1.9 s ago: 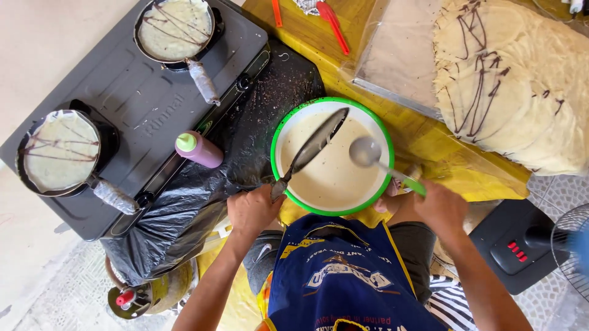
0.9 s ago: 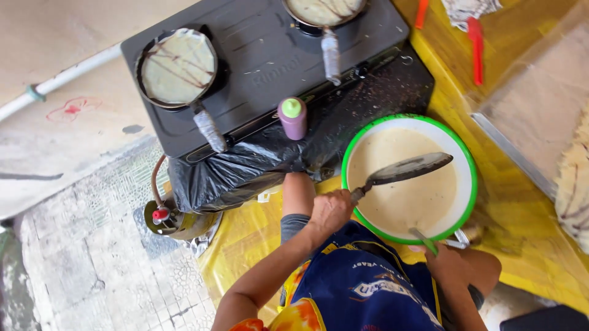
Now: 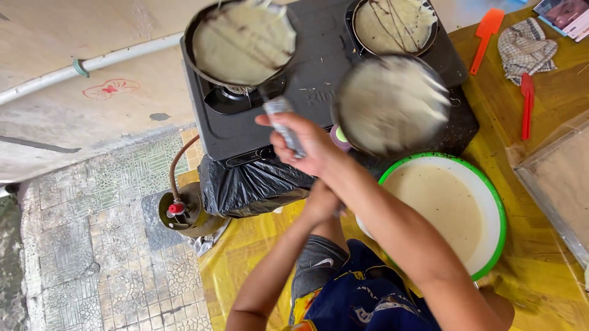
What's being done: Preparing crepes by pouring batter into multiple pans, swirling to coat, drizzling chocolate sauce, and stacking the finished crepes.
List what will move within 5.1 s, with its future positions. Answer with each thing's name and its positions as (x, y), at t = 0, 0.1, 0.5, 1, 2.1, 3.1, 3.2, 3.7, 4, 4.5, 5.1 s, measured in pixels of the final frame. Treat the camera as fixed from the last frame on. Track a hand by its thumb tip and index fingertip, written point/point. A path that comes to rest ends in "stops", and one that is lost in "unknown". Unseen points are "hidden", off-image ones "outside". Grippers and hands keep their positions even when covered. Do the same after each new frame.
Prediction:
small black frying pan with wrapped handle: (391, 107) (311, 91) (236, 77) stops
small black frying pan with wrapped handle: (240, 42) (295, 34) (451, 141) outside (338, 133) (427, 213) (447, 226) (462, 220) (345, 138) (301, 136) (424, 184)
ladle with green handle: (455, 293) (456, 294) (458, 297) (458, 297) (458, 297) (458, 297) (458, 297) (458, 297) (458, 297) (458, 297) (477, 273)
purple squeeze bottle with green cap: (341, 138) (341, 138) (341, 138) (341, 138) hidden (484, 264) (506, 254) (531, 312) (453, 188) (406, 169) (358, 151)
left hand: (345, 185)/(344, 191) (306, 150)/(306, 160) (250, 129)/(254, 137) (263, 194)/(292, 222) (379, 245)/(373, 233) (382, 260)/(374, 269) (396, 270)/(386, 277) (408, 268)/(398, 276) (338, 234)/(334, 239) (316, 243)/(313, 235) (383, 236)/(367, 243)
right hand: (276, 118)/(261, 120) (347, 126)/(328, 132) (484, 244)/(454, 219) outside (385, 222)/(369, 237) (465, 267)/(476, 240) (487, 269)/(501, 245) (503, 304)/(522, 274) (431, 199)/(456, 171) (340, 167)/(368, 136) (475, 291)/(475, 294)

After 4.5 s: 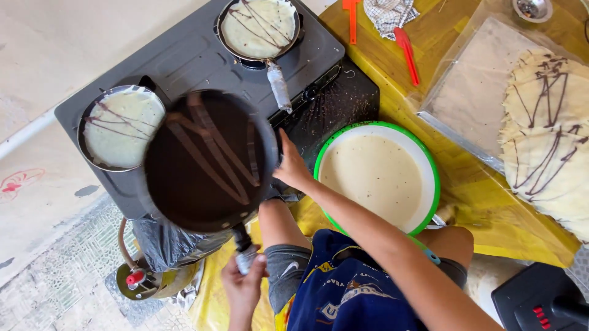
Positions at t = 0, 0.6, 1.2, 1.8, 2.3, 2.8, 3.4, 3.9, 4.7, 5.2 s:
small black frying pan with wrapped handle: (211, 160) (350, 157) (362, 162) (355, 153) (369, 133) (399, 184) (411, 177) (414, 174) (412, 165) (395, 168)
ladle with green handle: (428, 253) (425, 216) (454, 208) (448, 166) (445, 189) (440, 191) (477, 178) (484, 171) (494, 189) (430, 231)
purple squeeze bottle with green cap: (314, 152) (266, 151) stops
left hand: (263, 256)/(261, 248) (331, 220)/(320, 231) (336, 206)/(326, 218) (333, 201)/(334, 218) (359, 211)/(359, 221) (372, 211)/(362, 224) (375, 240)/(374, 250) (374, 240)/(367, 246) (369, 230)/(359, 235) (341, 213)/(326, 212)
right hand: (267, 173)/(280, 133) (432, 231)/(433, 233) (488, 237)/(487, 219) (482, 209)/(480, 191) (491, 231)/(487, 213) (464, 229)/(470, 210) (507, 229)/(511, 210) (510, 224)/(521, 208) (524, 245)/(537, 232) (445, 248)/(443, 236)

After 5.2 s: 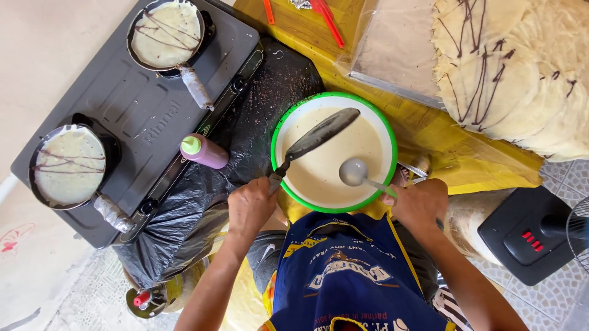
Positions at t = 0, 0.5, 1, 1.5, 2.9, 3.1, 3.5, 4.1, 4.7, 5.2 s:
small black frying pan with wrapped handle: (322, 134) (328, 140) (307, 157) (247, 61) (172, 46) stops
small black frying pan with wrapped handle: (166, 35) (166, 35) (166, 35) (157, 8) outside outside (191, 131) (165, 192) (298, 164) (207, 148)
ladle with green handle: (375, 185) (369, 195) (379, 203) stops
purple squeeze bottle with green cap: (204, 152) (204, 152) (204, 152) (204, 152) (204, 152) (204, 152) (211, 152) (224, 153) (365, 184) (300, 119)
left hand: (281, 191)/(264, 193) (285, 193)/(277, 196) (306, 208)/(302, 215) (255, 129)/(259, 140) (295, 174)/(312, 188) (342, 170)/(341, 160) (274, 209)/(270, 195) (213, 252)/(219, 268) (303, 222)/(302, 234) (245, 213)/(251, 225)
right hand: (392, 197)/(391, 187) (380, 201)/(377, 195) (300, 144)/(299, 126) (182, 46)/(181, 56) (523, 80)/(547, 40) (430, 101)/(426, 102) (270, 178)/(266, 203) (213, 170)/(222, 133) (350, 194)/(357, 165) (289, 133)/(301, 100)

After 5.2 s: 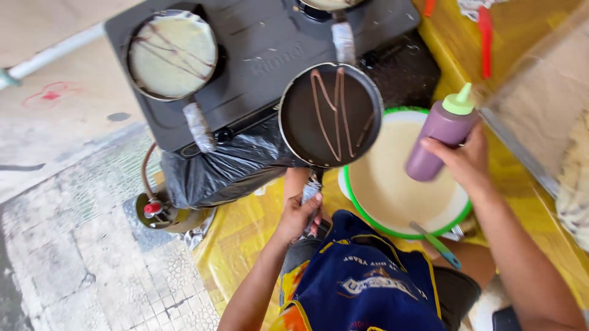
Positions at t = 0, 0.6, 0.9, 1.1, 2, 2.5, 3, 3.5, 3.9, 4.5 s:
small black frying pan with wrapped handle: (330, 115) (277, 62) (279, 51) (285, 55) stops
purple squeeze bottle with green cap: (441, 136) (351, 88) stops
metal tray stacked with crepes: (548, 133) (548, 133) (548, 133) (548, 133) (587, 169) outside outside stops
left hand: (322, 194)/(320, 207) (280, 128)/(286, 141) (272, 130)/(268, 123) (394, 157)/(386, 136) (472, 102)/(462, 102) (476, 123)/(461, 120) outside outside outside (469, 172)/(471, 151)
right hand: (422, 144)/(451, 118) (330, 100)/(363, 74) (411, 145)/(426, 129) outside outside outside outside outside outside (510, 168)/(513, 164)

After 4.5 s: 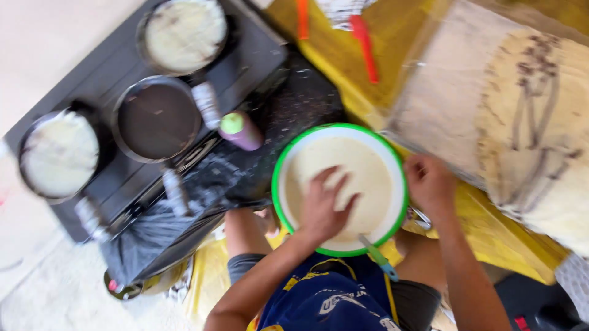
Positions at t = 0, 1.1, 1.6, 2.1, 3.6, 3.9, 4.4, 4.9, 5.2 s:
small black frying pan with wrapped handle: (157, 120) (93, 150) (311, 183) (310, 176) (350, 199) (361, 206) (324, 182) (340, 204) (341, 207)
ladle with green handle: (376, 256) (391, 221) (395, 239) (369, 211) (401, 208) (389, 205) (401, 220) (363, 252) (363, 249)
left hand: (354, 194)/(345, 176) (178, 252)/(179, 255) (288, 236)/(276, 248) (294, 228)/(289, 240) (313, 259)/(303, 263) (317, 266)/(308, 271) (292, 244)/(274, 242) (280, 247)/(266, 247) (275, 247)/(266, 250)
right hand: (410, 169)/(412, 164) (418, 236)/(418, 237) (430, 270)/(438, 251) (417, 257)/(413, 240) (427, 259)/(439, 242) (420, 254)/(430, 238) (425, 262)/(433, 246) (377, 265)/(381, 256) (373, 260)/(374, 247)

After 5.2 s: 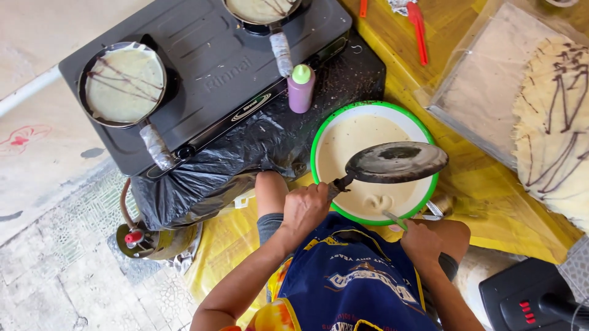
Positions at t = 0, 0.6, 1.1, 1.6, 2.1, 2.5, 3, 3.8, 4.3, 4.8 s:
small black frying pan with wrapped handle: (122, 85) (122, 85) (103, 68) (286, 53) (499, 134) (587, 107) (472, 56) (178, 142) (340, 154) (387, 165)
small black frying pan with wrapped handle: (397, 163) (367, 169) (307, 103) (128, 80) (123, 82) stops
purple squeeze bottle with green cap: (301, 89) (301, 89) (301, 89) (301, 89) (301, 89) (301, 89) (301, 89) (296, 90) (393, 185) (450, 198)
left hand: (328, 196)/(320, 196) (341, 219)/(341, 225) (281, 183)/(281, 189) (151, 125)/(162, 139) (165, 180)/(214, 193) (270, 191)/(290, 211) (391, 198)/(383, 177) (229, 222)/(226, 216) (320, 212)/(313, 219) (355, 217)/(346, 223)
right hand: (403, 229)/(403, 219) (294, 196)/(291, 186) (127, 123)/(130, 133) (338, 143)/(319, 141) (486, 219)/(471, 201) outside (461, 159)/(458, 162) (281, 100)/(309, 75) (367, 194)/(377, 160) (427, 206)/(445, 178)

